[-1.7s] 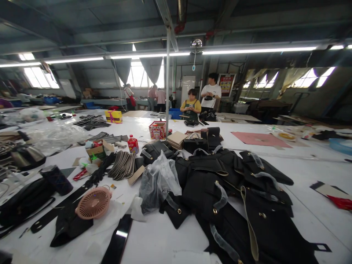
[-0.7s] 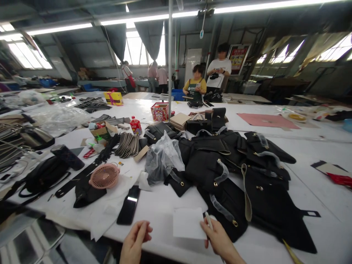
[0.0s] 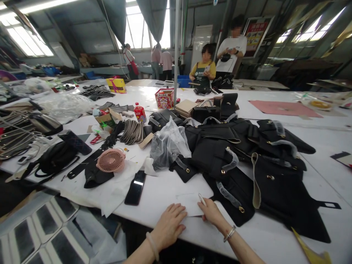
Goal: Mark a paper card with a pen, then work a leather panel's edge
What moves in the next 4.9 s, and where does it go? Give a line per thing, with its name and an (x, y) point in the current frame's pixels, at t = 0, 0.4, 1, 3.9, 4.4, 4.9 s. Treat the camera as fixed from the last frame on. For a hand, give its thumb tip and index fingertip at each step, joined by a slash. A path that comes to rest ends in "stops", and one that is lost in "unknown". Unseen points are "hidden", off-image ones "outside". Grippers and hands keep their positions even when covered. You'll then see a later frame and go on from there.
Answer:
paper card, white with a beige reverse: (190, 205) (191, 204) (191, 204) (194, 216) stops
white pen: (202, 200) (203, 198) (203, 198) outside hidden hidden
left hand: (183, 229)/(189, 215) (187, 233)/(191, 214) (186, 233)/(191, 215) (186, 236)/(191, 224) (187, 238)/(191, 225) (186, 240)/(192, 225)
right hand: (197, 202)/(199, 208) (198, 199)/(201, 205) (198, 198)/(202, 206) outside unknown

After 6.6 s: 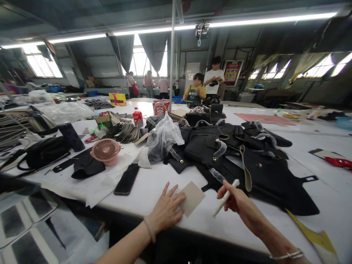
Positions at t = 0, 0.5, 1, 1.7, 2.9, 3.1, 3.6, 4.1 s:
white pen: (226, 198) (214, 193) (205, 189) (202, 185) (195, 189) stops
left hand: (183, 212)/(188, 201) (191, 216)/(191, 201) (193, 213)/(197, 201) (199, 219)/(200, 199) (188, 219)/(192, 199) stops
right hand: (223, 181)/(220, 200) (207, 186)/(207, 193) (194, 185)/(194, 186) (193, 181)/(193, 185) (186, 187)/(188, 192) stops

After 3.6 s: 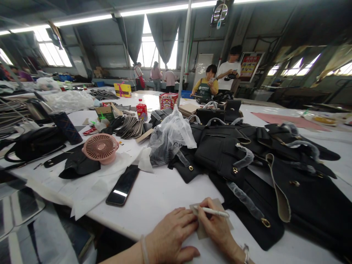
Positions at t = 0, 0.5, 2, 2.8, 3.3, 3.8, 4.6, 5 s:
paper card, white with a beige reverse: (209, 217) (209, 217) (210, 220) (201, 227) (205, 222) (203, 229) stops
white pen: (212, 211) (212, 211) (204, 242) (223, 262) (239, 231) (226, 220) (214, 214) (213, 221)
left hand: (202, 263)/(206, 227) (202, 263)/(206, 227) (182, 223)/(189, 203) (177, 217)/(185, 199) (197, 248)/(201, 233) outside/(205, 243) outside/(203, 237) outside/(202, 235)
right hand: (199, 206)/(201, 213) (199, 206)/(201, 213) (210, 237)/(197, 226) (208, 245)/(205, 249) (223, 211)/(223, 216) (206, 211)/(205, 212) (200, 210)/(199, 213) (200, 215)/(201, 222)

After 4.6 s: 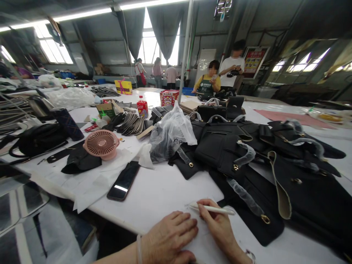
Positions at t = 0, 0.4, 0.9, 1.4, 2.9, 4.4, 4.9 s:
white pen: (213, 210) (212, 217) (210, 216) (210, 215) (210, 214) (217, 213) (211, 209)
right hand: (199, 205)/(198, 208) (199, 210)/(200, 217) (198, 210)/(199, 218) (198, 209)/(198, 217) (198, 208)/(199, 216) (204, 208)/(204, 212) (198, 206)/(198, 211)

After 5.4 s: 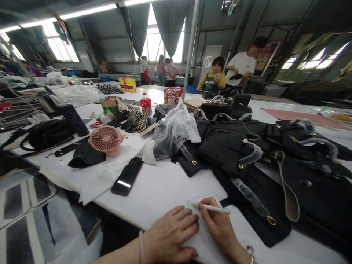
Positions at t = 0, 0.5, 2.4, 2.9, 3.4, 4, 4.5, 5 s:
paper card, white with a beige reverse: (202, 221) (202, 221) (177, 195) (175, 194) (141, 159) (133, 150) (133, 148) (130, 146)
white pen: (212, 208) (212, 208) hidden hidden (163, 180) (142, 119) (137, 125) (138, 130)
brown cardboard strip: (149, 129) (149, 129) (149, 129) (149, 129) (149, 129) (144, 132) (140, 136) (136, 140)
left hand: (199, 259)/(201, 228) (199, 259)/(201, 228) (170, 211)/(167, 202) (168, 207)/(164, 184) (139, 164)/(139, 163) (131, 150)/(132, 150) (131, 146)/(132, 147) (129, 148)/(127, 142)

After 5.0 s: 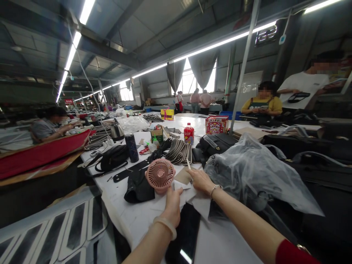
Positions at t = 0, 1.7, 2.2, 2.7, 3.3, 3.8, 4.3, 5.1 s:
brown cardboard strip: (184, 175) (226, 214) (226, 214) hidden hidden hidden hidden hidden

